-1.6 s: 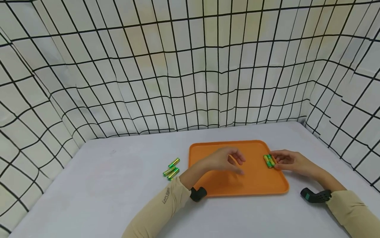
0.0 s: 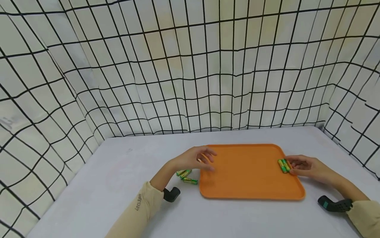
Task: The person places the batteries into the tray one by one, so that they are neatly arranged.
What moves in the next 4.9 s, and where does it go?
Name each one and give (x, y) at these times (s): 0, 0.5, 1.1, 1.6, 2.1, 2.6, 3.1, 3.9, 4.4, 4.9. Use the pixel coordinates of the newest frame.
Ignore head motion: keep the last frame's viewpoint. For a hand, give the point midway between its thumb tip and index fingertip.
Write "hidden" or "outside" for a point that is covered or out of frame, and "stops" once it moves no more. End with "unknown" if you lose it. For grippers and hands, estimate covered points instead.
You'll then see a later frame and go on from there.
green and gold battery: (187, 163) (187, 163) (187, 163) (187, 163) (187, 163) (186, 163) (186, 162) (187, 159) (192, 157) (198, 158)
left hand: (207, 162) (190, 159) (179, 159) (180, 161) (181, 164) (180, 165) (180, 163) (181, 160) (186, 157) (193, 158)

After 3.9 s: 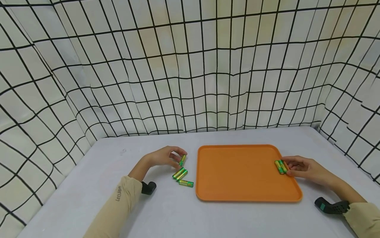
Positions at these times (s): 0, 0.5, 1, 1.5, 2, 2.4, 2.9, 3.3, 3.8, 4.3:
green and gold battery: (183, 160) (187, 158) (194, 159) (202, 159) (211, 157) (217, 157) (227, 159) (235, 160) (245, 162) (255, 165)
left hand: (177, 161) (182, 158) (188, 159) (196, 159) (205, 157) (211, 157) (221, 159) (229, 160) (239, 162) (248, 165)

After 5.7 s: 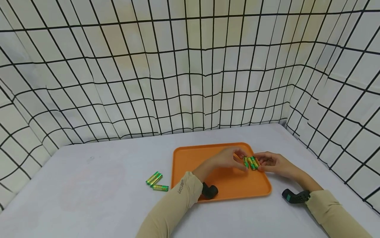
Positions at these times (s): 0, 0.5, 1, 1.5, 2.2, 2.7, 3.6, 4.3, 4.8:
left hand: (240, 163) (241, 164) (242, 164) (241, 164) (240, 163) (236, 163) (228, 162) (217, 161) (204, 158)

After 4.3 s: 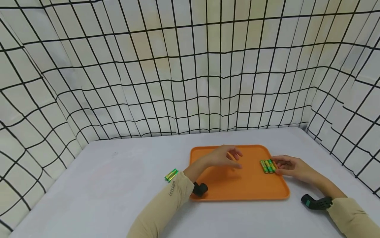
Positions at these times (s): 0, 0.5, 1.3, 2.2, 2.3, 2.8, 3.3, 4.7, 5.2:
green and gold battery: (170, 174) (170, 174) (170, 174) (170, 174) (170, 174) (170, 174) (172, 174) (173, 169) (180, 164)
left hand: (234, 161) (221, 158) (199, 158) (176, 165) (173, 166) (166, 175) (166, 176) (167, 171) (175, 165)

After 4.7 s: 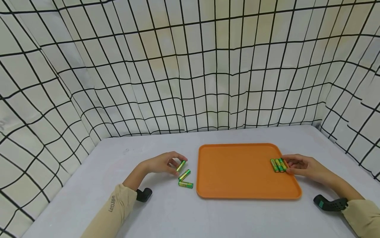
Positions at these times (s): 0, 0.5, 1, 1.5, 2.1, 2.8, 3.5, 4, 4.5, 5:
green and gold battery: (181, 166) (188, 161) (199, 159) (209, 157) (223, 155) (235, 157) (251, 160) (258, 165) (262, 165) (265, 163)
left hand: (176, 168) (183, 163) (193, 160) (204, 158) (217, 157) (230, 159) (245, 163) (252, 167) (256, 166) (260, 165)

